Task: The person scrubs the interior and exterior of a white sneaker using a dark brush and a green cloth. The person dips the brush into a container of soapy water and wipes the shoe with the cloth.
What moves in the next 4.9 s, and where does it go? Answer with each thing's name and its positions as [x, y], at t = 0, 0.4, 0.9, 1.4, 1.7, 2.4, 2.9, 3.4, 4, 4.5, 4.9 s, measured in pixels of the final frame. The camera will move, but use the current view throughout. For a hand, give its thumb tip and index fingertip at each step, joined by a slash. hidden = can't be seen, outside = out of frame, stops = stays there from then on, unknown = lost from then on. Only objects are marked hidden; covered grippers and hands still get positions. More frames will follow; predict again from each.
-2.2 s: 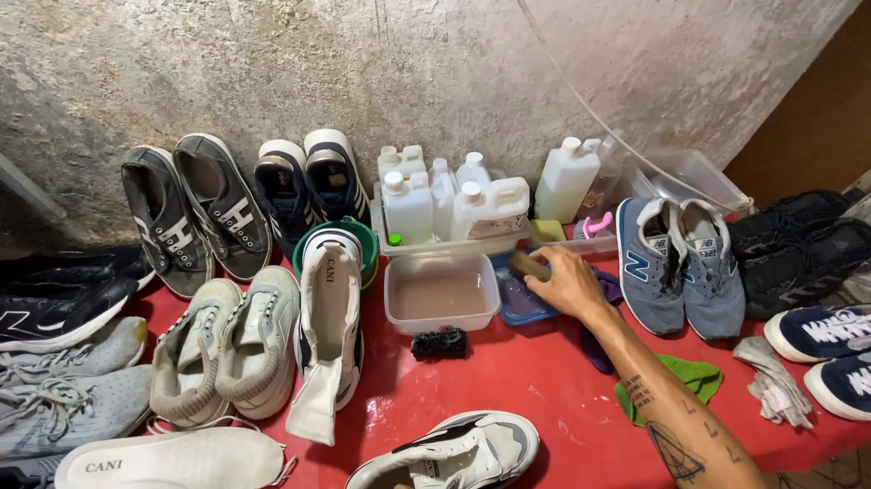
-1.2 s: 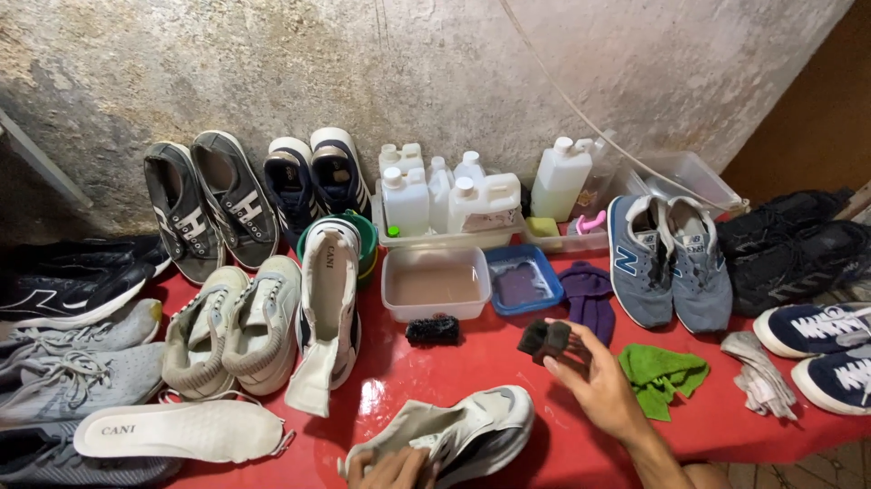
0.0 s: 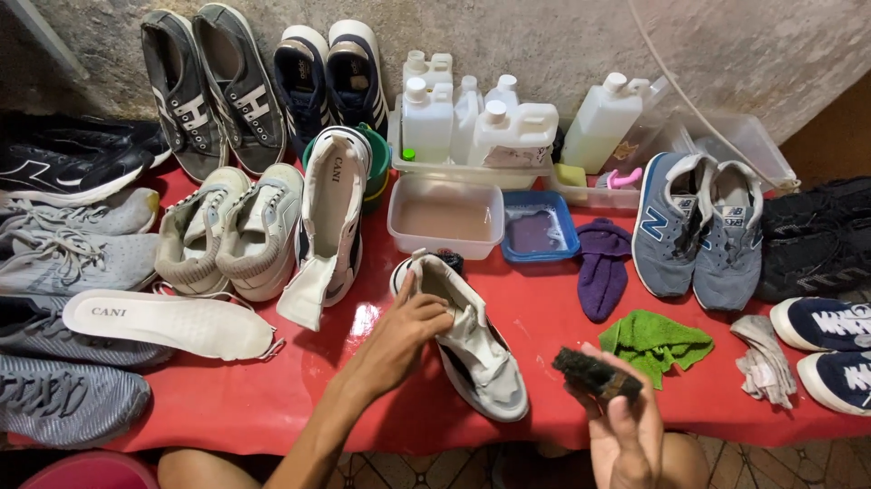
dark wooden-backed scrub brush: [596, 376] [530, 391] [519, 412] [519, 416] [506, 405] [514, 421] [525, 410] [492, 387] [487, 396] [467, 399] [493, 377]
white sneaker with black panels, no insole: [465, 337] [459, 339] [464, 341] [464, 350] [464, 347] [473, 357] [505, 348] [470, 332] [463, 337] stops
left hand: [428, 328]/[451, 330] [461, 348]/[453, 316] [484, 330]/[476, 309] [486, 380]/[462, 333] [479, 364]/[467, 331] [479, 384]/[490, 374] [517, 369]/[510, 361] [473, 349]/[471, 341] [473, 344]/[466, 333] [472, 336]/[460, 335] [471, 335]/[459, 337]
right hand: [615, 404]/[607, 361] [515, 414]/[534, 379] [490, 433]/[519, 401] [480, 447]/[514, 411] [480, 433]/[495, 399] [492, 437]/[509, 406] [493, 425]/[521, 398] [461, 411]/[488, 375] [464, 411]/[484, 375] [453, 407]/[465, 372] [456, 401]/[471, 363]

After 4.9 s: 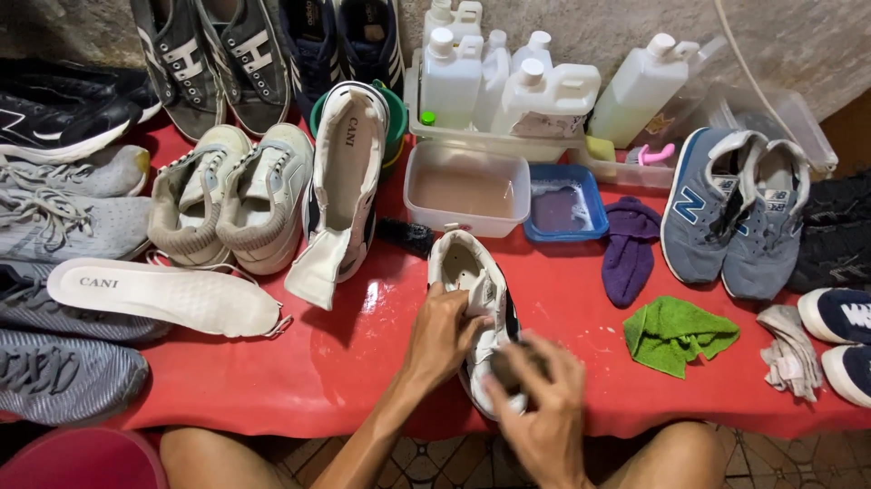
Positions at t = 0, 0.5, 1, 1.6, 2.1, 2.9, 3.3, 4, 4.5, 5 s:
dark wooden-backed scrub brush: [519, 367] [525, 378] [501, 380] [518, 368] [520, 367] [545, 377] [513, 405] [506, 417] [531, 416] [516, 414]
left hand: [491, 320]/[478, 321] [487, 326]/[477, 323] [494, 344]/[493, 287] [501, 331]/[485, 268] stops
right hand: [478, 390]/[495, 351] [497, 388]/[512, 352] [476, 401]/[494, 361] [489, 379]/[506, 349] [496, 381]/[508, 346] [506, 397]/[517, 363] [493, 419]/[503, 386] [486, 430]/[498, 404] [509, 431]/[528, 407] [496, 431]/[510, 405]

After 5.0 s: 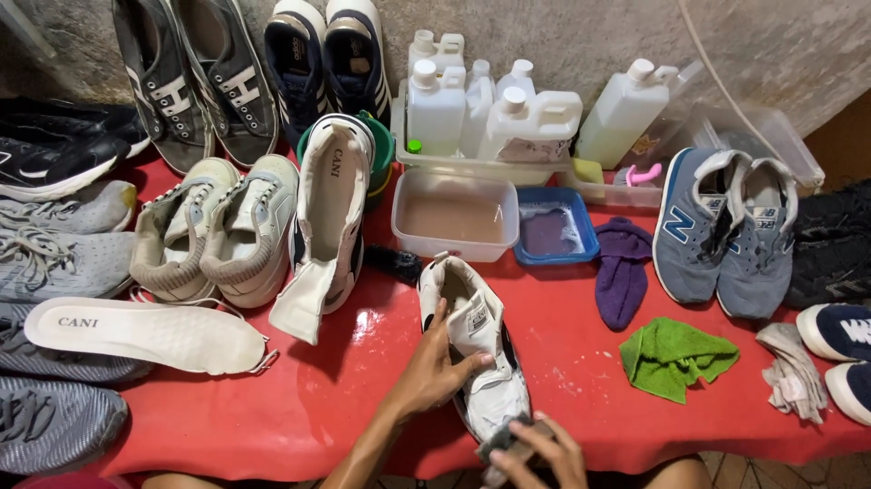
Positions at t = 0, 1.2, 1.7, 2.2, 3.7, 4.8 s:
dark wooden-backed scrub brush: [510, 447] [515, 406] [490, 410] [490, 411] [501, 417] [514, 400]
right hand: [491, 466]/[504, 438] [484, 426]/[496, 392] [471, 424]/[483, 383] [472, 424]/[482, 384] [474, 425]/[486, 392] [485, 422]/[497, 393]

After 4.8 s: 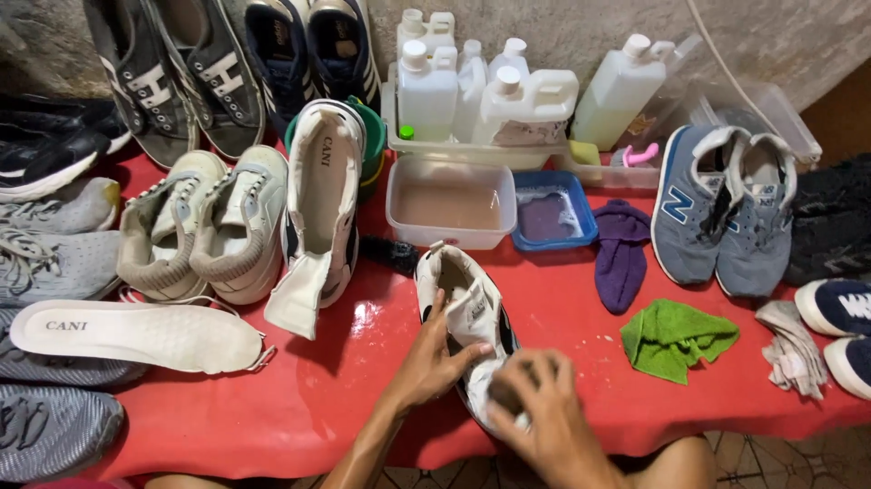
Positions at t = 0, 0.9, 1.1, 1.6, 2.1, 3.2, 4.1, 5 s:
dark wooden-backed scrub brush: [517, 388] [516, 388] [499, 400] [486, 405] [517, 398] [531, 407] [554, 409] [493, 427]
right hand: [488, 412]/[499, 382] [488, 405]/[496, 375] [479, 407]/[488, 382] [460, 413]/[476, 385] [488, 412]/[499, 383] [483, 437]/[495, 408] [500, 432]/[513, 406] [461, 440]/[473, 411]

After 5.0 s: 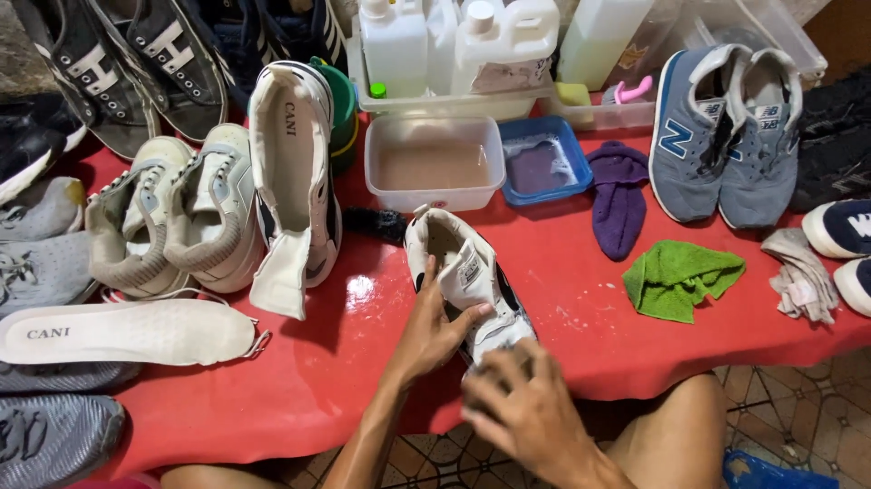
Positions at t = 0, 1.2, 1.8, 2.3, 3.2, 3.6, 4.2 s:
dark wooden-backed scrub brush: [497, 384] [497, 384] [517, 371] [516, 375] [524, 353] [495, 373] [546, 328]
right hand: [466, 401]/[475, 371] [473, 411]/[474, 378] [483, 408]/[488, 376] [485, 408]/[488, 378] [481, 384]/[492, 355] [467, 390]/[476, 363] [501, 353]/[507, 327]

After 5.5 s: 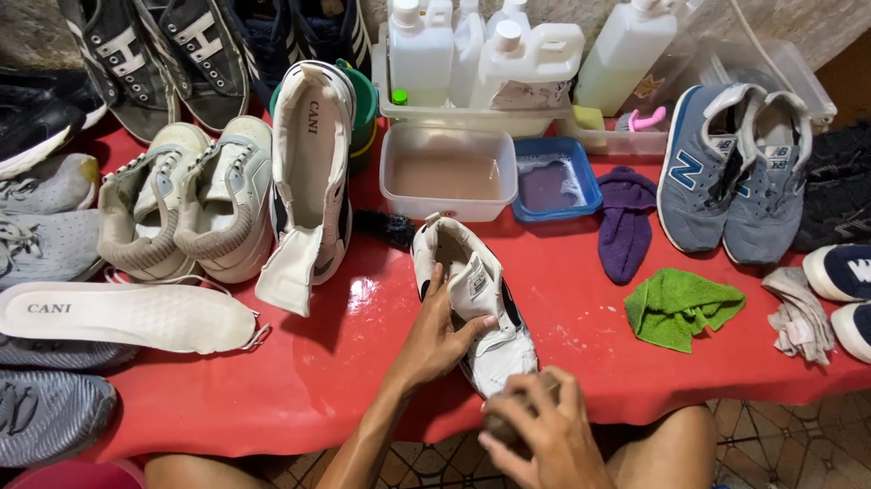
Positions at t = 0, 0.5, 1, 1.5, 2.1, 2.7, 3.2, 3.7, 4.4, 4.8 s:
dark wooden-backed scrub brush: [517, 414] [514, 415] [510, 414] [509, 393] [544, 350] [509, 413] [521, 415] stops
left hand: [495, 317]/[475, 259] [495, 316]/[473, 259] [495, 316]/[472, 259] [495, 317]/[469, 259] [493, 315]/[472, 259] [494, 316]/[472, 260] [495, 316]/[474, 262] [496, 317]/[472, 260] [496, 335]/[456, 269] [492, 343]/[478, 311]
right hand: [493, 427]/[503, 394] [487, 428]/[496, 400] [482, 428]/[489, 399] [482, 406]/[491, 382] [501, 365]/[510, 341] [483, 423]/[491, 391] [497, 432]/[505, 404] [506, 421]/[521, 399] [497, 417]/[501, 413] [503, 412]/[518, 398]

